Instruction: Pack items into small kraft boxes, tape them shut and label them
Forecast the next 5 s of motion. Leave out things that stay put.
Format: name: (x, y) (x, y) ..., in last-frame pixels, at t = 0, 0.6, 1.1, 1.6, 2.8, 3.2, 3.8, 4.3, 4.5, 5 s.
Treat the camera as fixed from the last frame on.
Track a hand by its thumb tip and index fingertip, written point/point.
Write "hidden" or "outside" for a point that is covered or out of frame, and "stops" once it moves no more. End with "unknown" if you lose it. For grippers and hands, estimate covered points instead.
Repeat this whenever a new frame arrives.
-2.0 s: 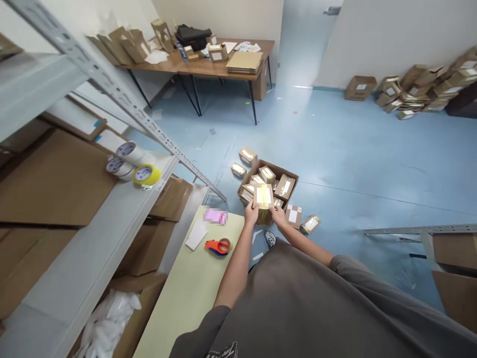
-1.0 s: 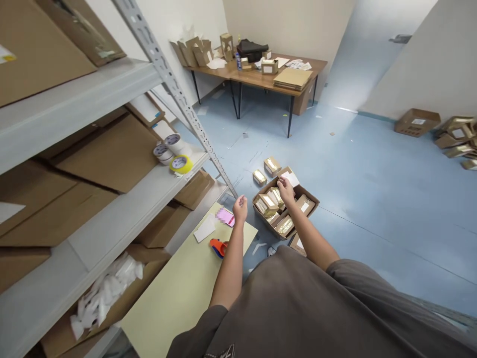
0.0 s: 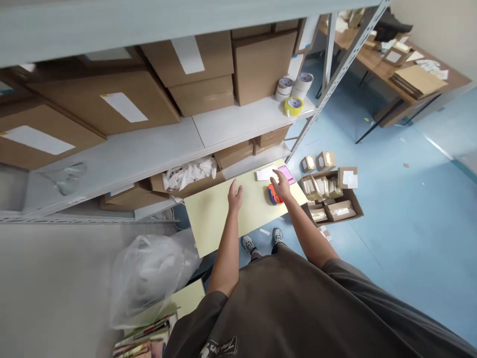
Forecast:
orange and blue tape dispenser: (274, 195) (276, 195) (275, 185) (273, 183) (267, 162) (257, 125) (260, 119) stops
left hand: (242, 184)/(237, 178) (266, 200)/(263, 196) (263, 188)/(258, 183) (262, 183)/(262, 179) (245, 157)/(246, 157) (240, 164)/(215, 157) (235, 182)/(233, 176) (231, 234)/(228, 226) (223, 261)/(220, 252) outside/(167, 356)
right hand: (271, 177)/(271, 170) (272, 203)/(273, 200) (280, 193)/(280, 189) (279, 193)/(281, 188) (275, 165)/(274, 160) (266, 129)/(263, 122) (254, 132)/(249, 127) (241, 204)/(234, 202) (231, 226)/(222, 223) (183, 325)/(169, 331)

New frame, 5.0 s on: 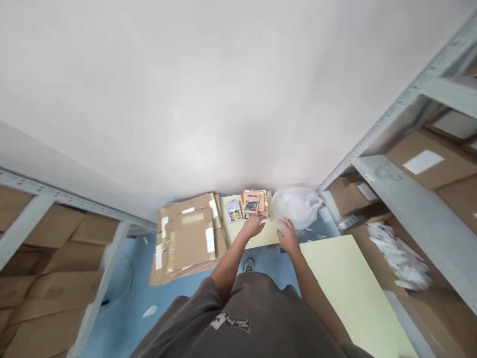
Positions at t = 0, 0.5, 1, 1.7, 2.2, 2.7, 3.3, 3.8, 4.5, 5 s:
small pink booklet: (253, 203) (252, 201) (250, 203) (319, 234) (411, 346) outside (448, 319) (445, 320) (409, 304) (354, 287)
left hand: (263, 224)/(267, 219) (243, 209)/(242, 209) (246, 205)/(244, 206) (309, 237)/(308, 229) (386, 335)/(384, 318) outside (442, 332)/(451, 320) (437, 311)/(438, 298) (405, 295)/(405, 288) (344, 283)/(345, 283)
right hand: (278, 229)/(277, 219) (254, 214)/(252, 205) (254, 214)/(256, 204) (322, 247)/(327, 241) outside outside (426, 322)/(445, 320) (452, 340)/(457, 339) (416, 319)/(420, 319) (361, 301)/(357, 301)

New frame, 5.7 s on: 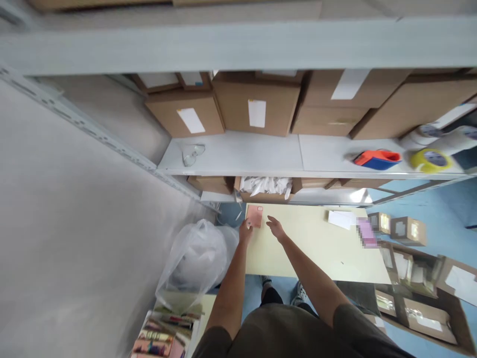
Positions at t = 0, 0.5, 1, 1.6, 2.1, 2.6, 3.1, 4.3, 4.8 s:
orange and blue tape dispenser: (377, 159) (377, 159) (375, 158) (370, 188) (341, 251) (353, 254) stops
left hand: (252, 225)/(251, 217) (302, 213)/(301, 203) (349, 202)/(344, 189) (327, 216)/(324, 203) (313, 250)/(311, 237) (313, 251)/(308, 237) (267, 294)/(261, 277) outside outside
right hand: (264, 221)/(264, 217) (346, 229)/(343, 220) (386, 171)/(383, 158) (379, 198)/(371, 192) (348, 260)/(341, 253) (343, 256)/(337, 244) (300, 261)/(292, 248) outside outside

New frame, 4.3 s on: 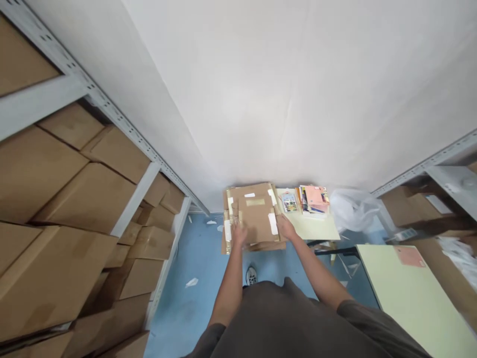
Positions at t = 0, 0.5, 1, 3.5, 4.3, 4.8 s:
foldable kraft box with tape and label remnants: (258, 219) (251, 218) (256, 209) (468, 313) (466, 309) (464, 311)
left hand: (248, 227)/(241, 221) (236, 233)/(234, 233) (237, 220)/(234, 216) (467, 289)/(474, 281) (449, 295)/(447, 279) (456, 292)/(451, 285)
right hand: (277, 224)/(276, 215) (261, 235)/(260, 227) (267, 222)/(269, 213) unknown

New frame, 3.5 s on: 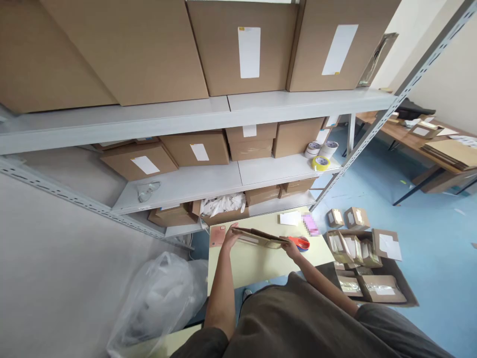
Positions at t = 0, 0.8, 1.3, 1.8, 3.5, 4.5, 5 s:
orange and blue tape dispenser: (299, 244) (299, 244) (299, 244) (299, 244) (299, 244) (297, 243) (291, 236)
left hand: (243, 234)/(238, 222) (250, 248)/(240, 237) (247, 241)/(243, 236) (250, 240)/(237, 227) (245, 239)/(239, 237) stops

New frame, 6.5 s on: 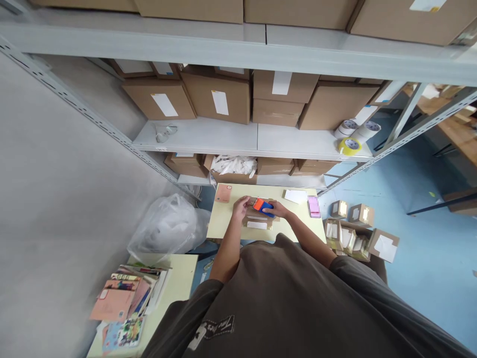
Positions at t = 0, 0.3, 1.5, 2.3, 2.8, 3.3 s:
orange and blue tape dispenser: (263, 207) (263, 206) (275, 205) (304, 206) (305, 215) (307, 224)
foldable kraft box with tape and label remnants: (256, 214) (256, 214) (259, 211) (267, 211) stops
left hand: (249, 197)/(249, 197) (246, 197)/(246, 198) (246, 205)/(241, 199) (257, 216)/(257, 197) (258, 217)/(258, 198) (260, 214)/(257, 198)
right hand: (262, 210)/(267, 210) (262, 207)/(269, 209) (271, 208)/(279, 209) (300, 210)/(306, 209) unknown

